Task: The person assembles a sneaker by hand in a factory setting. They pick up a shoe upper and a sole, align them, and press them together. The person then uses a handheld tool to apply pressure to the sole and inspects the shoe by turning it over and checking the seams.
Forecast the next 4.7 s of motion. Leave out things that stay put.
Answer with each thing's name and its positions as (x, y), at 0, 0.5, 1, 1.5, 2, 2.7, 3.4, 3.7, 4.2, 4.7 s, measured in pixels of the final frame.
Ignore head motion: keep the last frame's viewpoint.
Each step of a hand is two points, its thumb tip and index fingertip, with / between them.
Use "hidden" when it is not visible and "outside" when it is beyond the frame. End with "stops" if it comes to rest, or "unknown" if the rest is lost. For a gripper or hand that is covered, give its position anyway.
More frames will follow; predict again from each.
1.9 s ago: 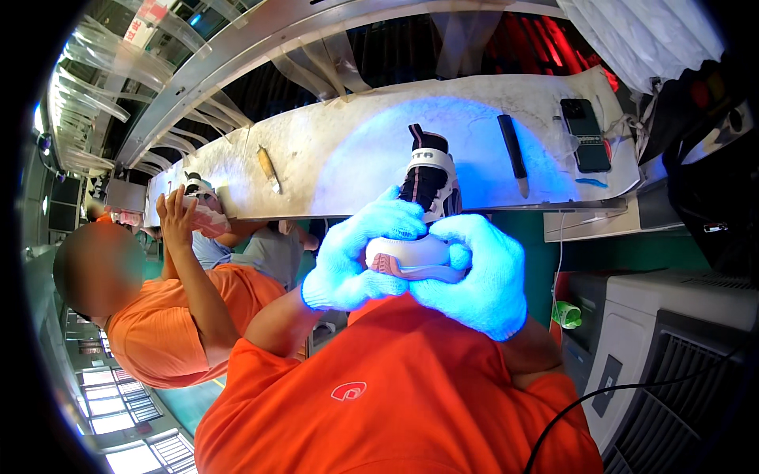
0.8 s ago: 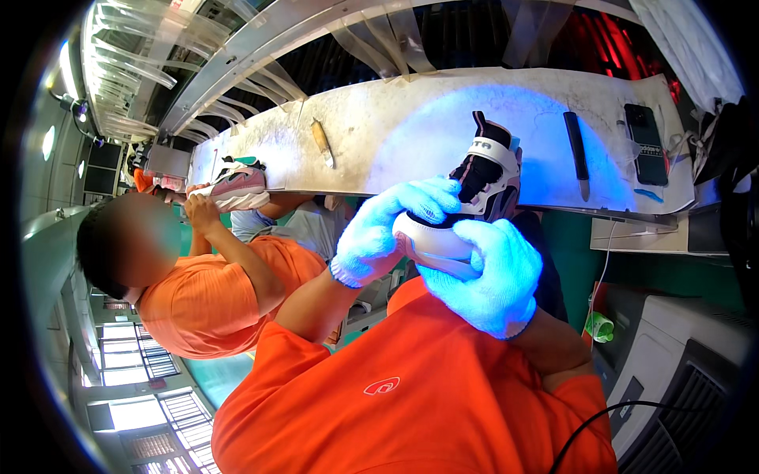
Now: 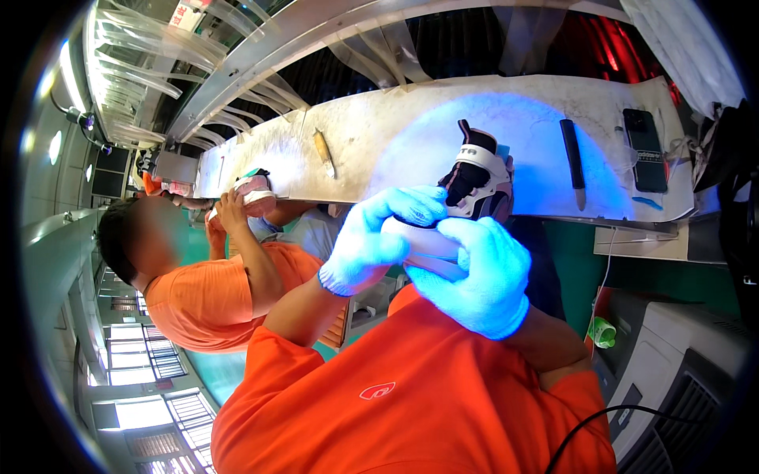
white, black and mauve sneaker with pink sole: (458, 206) (459, 206) (455, 210) (457, 203) (457, 182) (461, 180) (466, 181) (462, 180) (451, 182) (445, 174)
left hand: (404, 257)/(424, 220) (424, 280)/(429, 225) (418, 265)/(415, 215) (416, 257)/(414, 209) (428, 249)/(415, 194) (433, 239)/(420, 185) (444, 240)/(429, 174) (438, 240)/(430, 176) (419, 236)/(406, 181) (420, 186)/(407, 152)
right hand: (418, 265)/(442, 229) (409, 261)/(439, 225) (431, 273)/(457, 236) (432, 260)/(457, 224) (421, 243)/(453, 197) (426, 239)/(463, 185) (445, 240)/(484, 216) (446, 237)/(483, 200) (443, 235)/(475, 184) (425, 220)/(456, 179)

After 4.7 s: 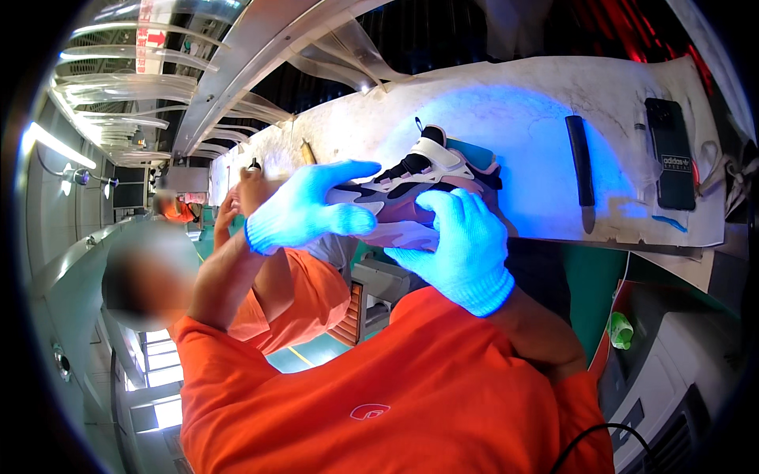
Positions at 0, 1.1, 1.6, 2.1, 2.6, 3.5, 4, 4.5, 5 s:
white, black and mauve sneaker with pink sole: (413, 197) (416, 210) (413, 205) (410, 206) (400, 206) (411, 203) (410, 194) (412, 250) (485, 204)
left hand: (372, 224)/(374, 170) (369, 253)/(369, 181) (363, 259)/(366, 193) (362, 260)/(365, 192) (374, 232)/(379, 187) (409, 247)/(393, 181) (428, 222)/(394, 186) (372, 307)/(388, 202) (480, 284)/(475, 224)
right hand: (396, 247)/(424, 204) (425, 260)/(458, 235) (424, 253)/(450, 234) (422, 252)/(448, 214) (410, 251)/(427, 213) (408, 244)/(425, 206) (408, 241)/(428, 185) (477, 272)/(530, 205) (492, 274)/(537, 215)

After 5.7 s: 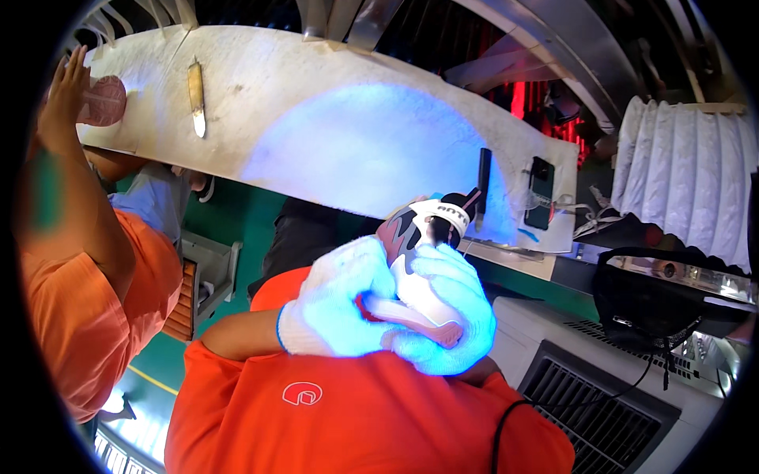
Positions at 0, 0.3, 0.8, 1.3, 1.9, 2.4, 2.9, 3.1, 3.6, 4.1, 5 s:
white, black and mauve sneaker with pink sole: (421, 261) (407, 264) (430, 264) (447, 262) (454, 267) (460, 275) (459, 278) (457, 276) (457, 266) (451, 269) (464, 254)
left hand: (403, 328)/(387, 295) (396, 350)/(393, 338) (416, 341)/(425, 327) (422, 328)/(437, 317) (443, 334)/(446, 324) (445, 338)/(464, 310) (443, 339)/(459, 315) (443, 341)/(459, 318) (450, 344)/(467, 314) (424, 313)/(438, 257) (466, 312)/(475, 268)
right hand: (388, 336)/(430, 275) (378, 358)/(407, 282) (408, 347)/(426, 288) (430, 344)/(450, 291) (434, 350)/(455, 302) (447, 338)/(478, 305) (453, 337)/(468, 303) (463, 335)/(464, 304) (476, 340)/(473, 307) (447, 324)/(488, 278) (473, 328)/(520, 282)

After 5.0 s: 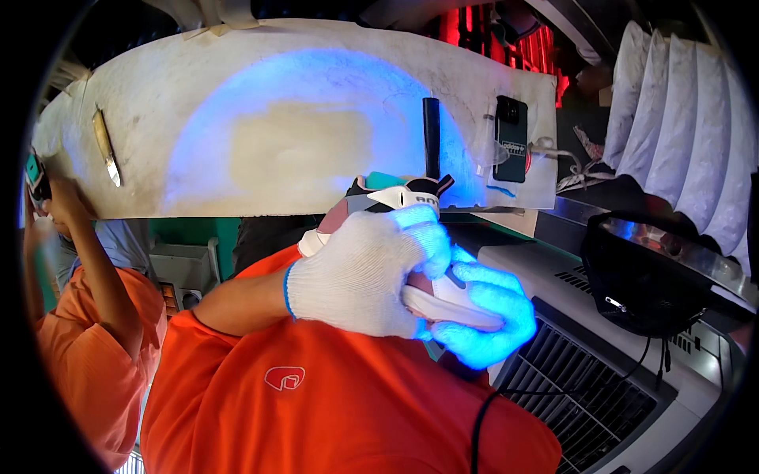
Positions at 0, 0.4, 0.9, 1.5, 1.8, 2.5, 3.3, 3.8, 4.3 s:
white, black and mauve sneaker with pink sole: (409, 251) (326, 165) (319, 173) (322, 173) (330, 164) (316, 167) (382, 122) (407, 152) (395, 172)
left hand: (421, 318)/(424, 268) (364, 229)/(363, 187) (297, 221)/(293, 177) (318, 219)/(305, 179) (325, 216)/(323, 164) (313, 156)/(323, 116) (330, 204)/(328, 95) (353, 187)/(328, 106) (342, 227)/(334, 109)
right hand: (429, 337)/(479, 289) (353, 243)/(361, 190) (351, 223)/(367, 160) (355, 226)/(373, 165) (367, 210)/(377, 156) (376, 151)/(395, 128) (412, 92)/(376, 73) (478, 214)/(490, 64) (504, 244)/(508, 81)

